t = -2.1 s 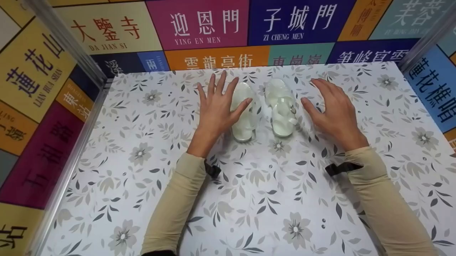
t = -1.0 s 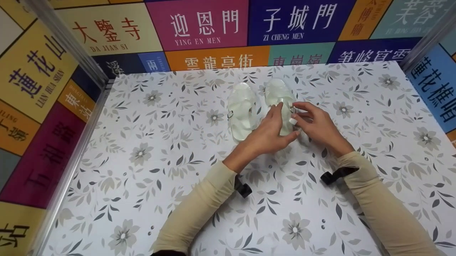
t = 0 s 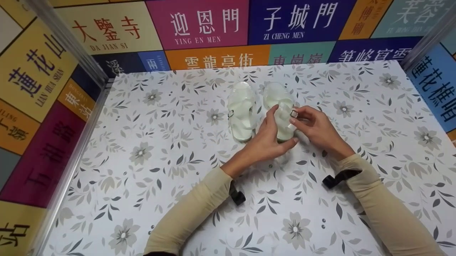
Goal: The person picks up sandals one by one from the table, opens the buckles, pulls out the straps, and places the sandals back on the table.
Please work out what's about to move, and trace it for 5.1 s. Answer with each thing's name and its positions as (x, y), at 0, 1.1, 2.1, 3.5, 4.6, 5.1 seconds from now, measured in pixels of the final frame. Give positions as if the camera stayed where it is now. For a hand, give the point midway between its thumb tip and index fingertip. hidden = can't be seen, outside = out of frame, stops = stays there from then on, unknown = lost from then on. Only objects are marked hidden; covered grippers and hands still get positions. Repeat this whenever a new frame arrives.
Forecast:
white buckled sandal: (280, 110) (273, 129) stops
left hand: (291, 119) (283, 136) (289, 134) stops
right hand: (295, 114) (287, 134) (294, 135) stops

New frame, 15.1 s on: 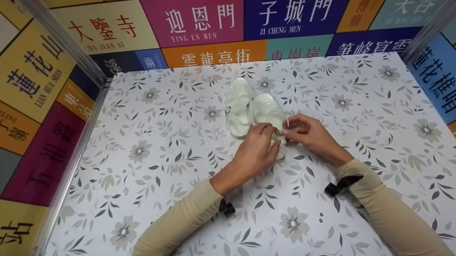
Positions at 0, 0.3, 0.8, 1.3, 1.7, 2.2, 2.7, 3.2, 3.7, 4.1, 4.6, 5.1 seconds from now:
white buckled sandal: (270, 125) (270, 125) (272, 118) (276, 104) (274, 98) stops
white buckled sandal: (239, 107) (239, 107) (239, 107) (239, 107) (239, 107) (239, 107) (239, 107) (239, 107) (239, 107) (240, 107) (247, 118) (248, 125)
left hand: (281, 133) (279, 130) (283, 126) (287, 113) (285, 105) (288, 104) (256, 94) (230, 95) (233, 104) (234, 108) (239, 116) (243, 123)
right hand: (287, 126) (287, 124) (290, 121) (294, 108) (289, 102) (293, 99) (293, 91) (263, 105) (250, 110) (252, 112) (259, 124) (261, 131)

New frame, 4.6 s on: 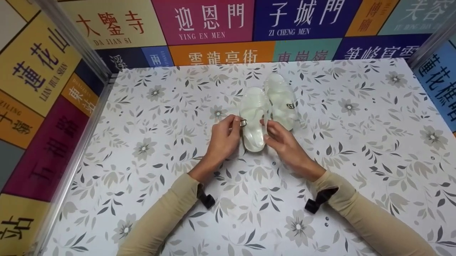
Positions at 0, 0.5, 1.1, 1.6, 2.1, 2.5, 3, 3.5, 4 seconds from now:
left hand: (246, 117) (250, 124) (253, 122) (251, 127) (249, 129) (249, 129) (250, 128) (250, 129) (255, 129)
right hand: (266, 126) (268, 132) (269, 118) (256, 128) stops

